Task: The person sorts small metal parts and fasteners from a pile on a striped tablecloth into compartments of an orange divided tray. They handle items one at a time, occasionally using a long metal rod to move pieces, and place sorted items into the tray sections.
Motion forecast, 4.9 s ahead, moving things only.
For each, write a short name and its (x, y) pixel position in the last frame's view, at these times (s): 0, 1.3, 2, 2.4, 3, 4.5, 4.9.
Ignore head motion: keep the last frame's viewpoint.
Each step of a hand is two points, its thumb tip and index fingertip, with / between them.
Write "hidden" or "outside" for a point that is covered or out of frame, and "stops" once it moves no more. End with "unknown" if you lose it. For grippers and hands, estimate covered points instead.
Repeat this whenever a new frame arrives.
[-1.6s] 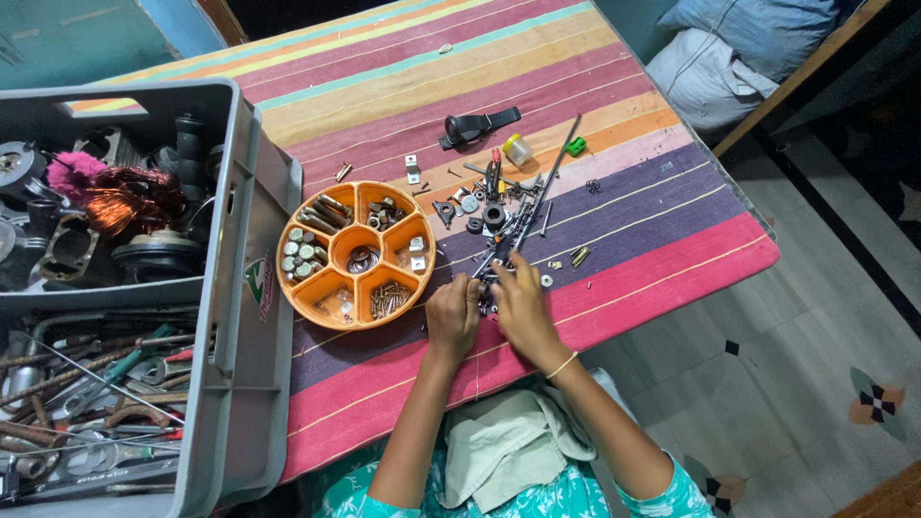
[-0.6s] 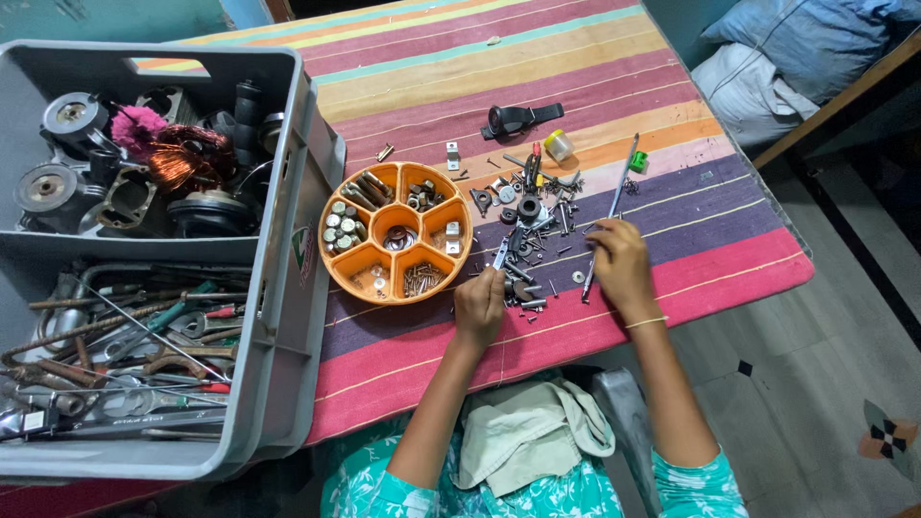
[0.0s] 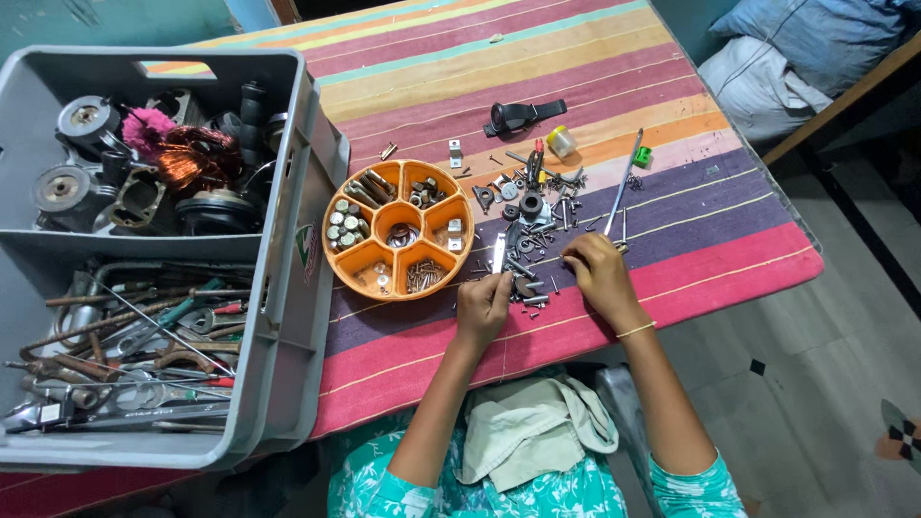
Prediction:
left hand: (508, 274)/(503, 296) (489, 264)/(505, 267) (477, 277)/(471, 308) (462, 305)/(461, 330) (422, 340)/(405, 333) (492, 291)/(493, 297) (507, 244)/(506, 273)
right hand: (569, 259)/(569, 253) (526, 280)/(518, 268) (504, 324)/(505, 317) (517, 322)/(511, 314) (525, 298)/(521, 294) (542, 246)/(551, 238) (545, 233)/(548, 232)

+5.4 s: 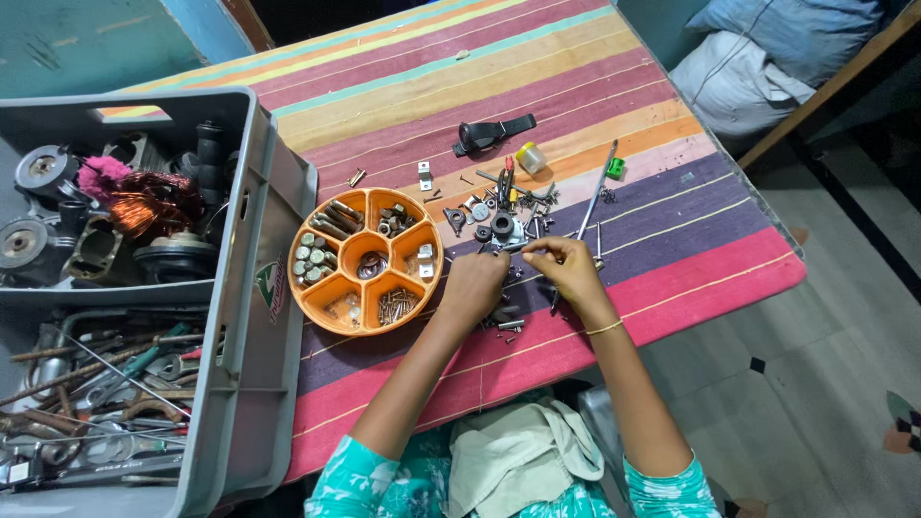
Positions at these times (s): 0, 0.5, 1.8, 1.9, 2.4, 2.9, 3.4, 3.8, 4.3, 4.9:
handful of small dark screws: hidden hidden hidden hidden hidden hidden (440, 326) (452, 340) (468, 357) (454, 336)
left hand: (497, 272)/(497, 268) (485, 252)/(481, 271) (505, 250)/(498, 248) (502, 247)/(493, 246) (495, 249)/(497, 253) (454, 291)/(488, 299) (429, 301)/(441, 300) (417, 330)/(441, 290) (455, 315)/(455, 340) (430, 292)/(445, 303)
right hand: (527, 257)/(525, 255) (512, 243)/(510, 236) (559, 208)/(564, 202) (560, 210)/(563, 204) (566, 240)/(568, 242) (439, 317)/(446, 311) (439, 331)/(435, 319) (401, 344)/(400, 303) (437, 228)/(434, 219) (470, 221)/(470, 217)

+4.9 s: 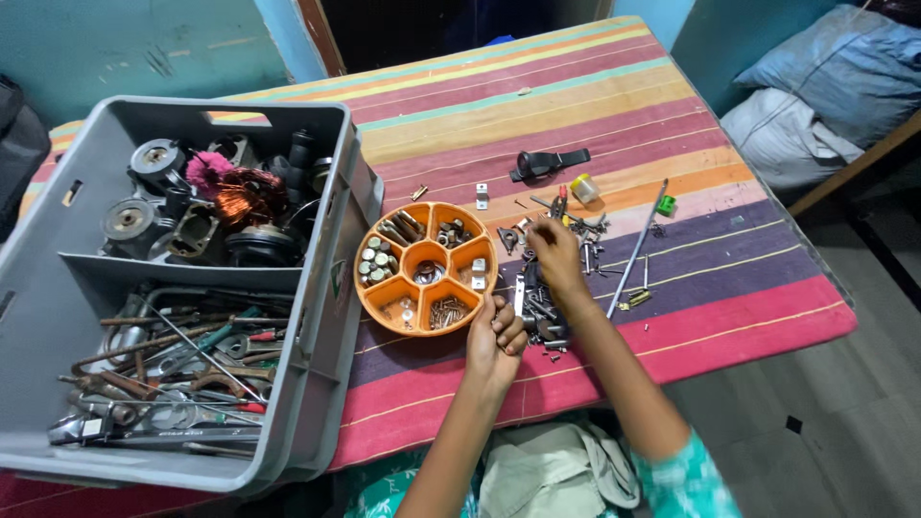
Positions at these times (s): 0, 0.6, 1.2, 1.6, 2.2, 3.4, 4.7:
left hand: (484, 295)/(498, 305) (555, 299)/(550, 331) (542, 303)/(546, 332) (506, 308)/(524, 299) (525, 309)/(523, 334) (489, 299)/(498, 324) (551, 316)/(537, 333)
right hand: (527, 233)/(527, 230) (555, 318)/(542, 316) (559, 313)/(548, 316) (533, 304)/(517, 307) (521, 204)/(523, 197) (552, 290)/(548, 289) (599, 309)/(593, 315)

